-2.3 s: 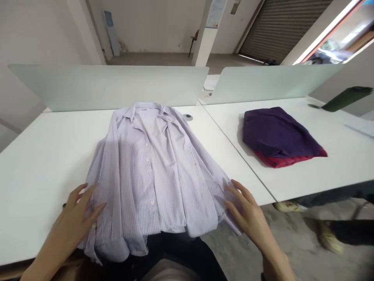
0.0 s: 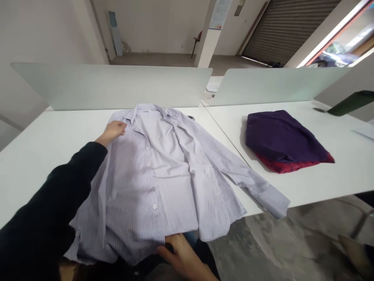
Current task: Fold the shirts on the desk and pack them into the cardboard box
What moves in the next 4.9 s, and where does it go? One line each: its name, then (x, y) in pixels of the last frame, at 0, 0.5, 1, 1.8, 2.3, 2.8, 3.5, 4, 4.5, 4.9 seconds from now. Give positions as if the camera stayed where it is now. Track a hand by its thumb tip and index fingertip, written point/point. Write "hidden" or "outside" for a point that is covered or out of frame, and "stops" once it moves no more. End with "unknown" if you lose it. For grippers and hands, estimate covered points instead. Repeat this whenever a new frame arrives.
left hand: (126, 125)/(127, 127) (141, 112)/(136, 103) (138, 118)/(141, 114) (144, 127)/(144, 121) (143, 128)/(144, 122) (147, 132)/(145, 126) (144, 126)/(146, 119) (145, 115)/(146, 116) (148, 116)/(151, 113) (166, 114)/(162, 112)

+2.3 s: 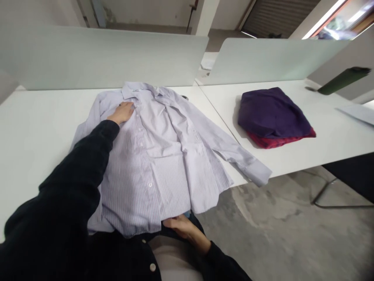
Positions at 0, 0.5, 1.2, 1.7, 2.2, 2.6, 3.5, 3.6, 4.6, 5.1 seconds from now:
light purple striped button-up shirt: (152, 147) (152, 154) (153, 151) (152, 153) (154, 149) (157, 150) (149, 152) (148, 152) (144, 152) (143, 153)
left hand: (133, 109)/(133, 103) (137, 112)/(135, 107) (134, 106)/(136, 99) (134, 95)/(135, 96) (137, 96)/(140, 92) (157, 93)/(153, 91) unknown
right hand: (161, 221)/(160, 217) (164, 237)/(154, 255) (173, 249)/(167, 252) unknown

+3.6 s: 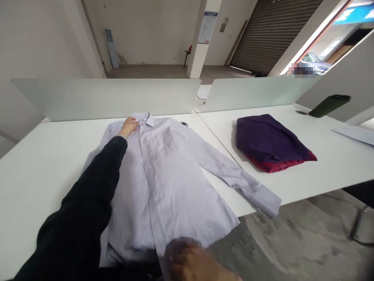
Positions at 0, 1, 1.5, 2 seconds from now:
left hand: (140, 124)/(137, 121) (164, 274)/(158, 269) (159, 265)/(156, 254) (154, 257)/(160, 262)
right hand: outside (162, 157)/(161, 158) (150, 131)/(146, 127) (148, 125)/(147, 128)

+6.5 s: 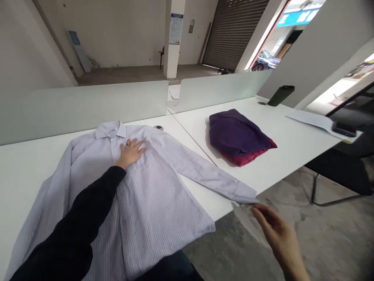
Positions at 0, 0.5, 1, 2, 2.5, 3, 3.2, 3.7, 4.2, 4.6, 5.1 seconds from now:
light purple striped button-up shirt: (126, 195) (122, 193) (121, 196) (125, 195) (122, 191) (124, 188) (126, 186) (126, 184) (123, 187) (126, 192) (126, 192)
right hand: (248, 210)/(248, 211) (248, 175)/(249, 176) (250, 69)/(247, 68) (133, 151)/(129, 149) (161, 146)/(158, 143) (163, 146)/(156, 146) (163, 147)/(156, 147) (163, 147)/(159, 150) stops

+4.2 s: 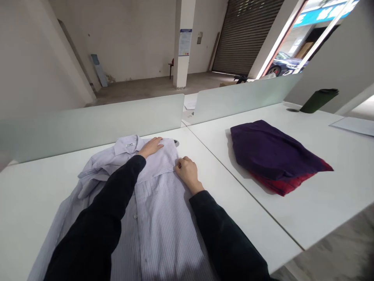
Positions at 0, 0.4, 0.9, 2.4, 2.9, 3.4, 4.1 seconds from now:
light purple striped button-up shirt: (137, 209) (140, 217) (139, 217) (138, 216) (140, 213) stops
left hand: (163, 145)/(163, 140) (132, 160)/(132, 152) (110, 173)/(105, 172) (89, 177)/(84, 175) (93, 171)/(86, 169) unknown
right hand: (179, 166)/(178, 166) (180, 166)/(178, 167) (180, 166)/(179, 167) (183, 164)/(180, 165) (184, 149)/(182, 148) (170, 141)/(168, 141) (181, 164)/(177, 163)

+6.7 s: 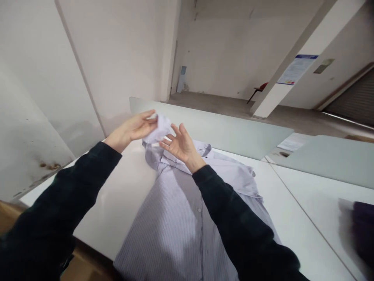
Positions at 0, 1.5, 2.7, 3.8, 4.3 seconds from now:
light purple striped button-up shirt: (198, 212) (201, 210) (189, 207) (198, 211) (197, 210)
left hand: (155, 112)/(160, 114) (158, 166)/(162, 166) stops
right hand: (175, 125)/(169, 126) (266, 180)/(251, 171) (179, 146)/(178, 143) (252, 177)/(251, 170) (241, 175)/(238, 175)

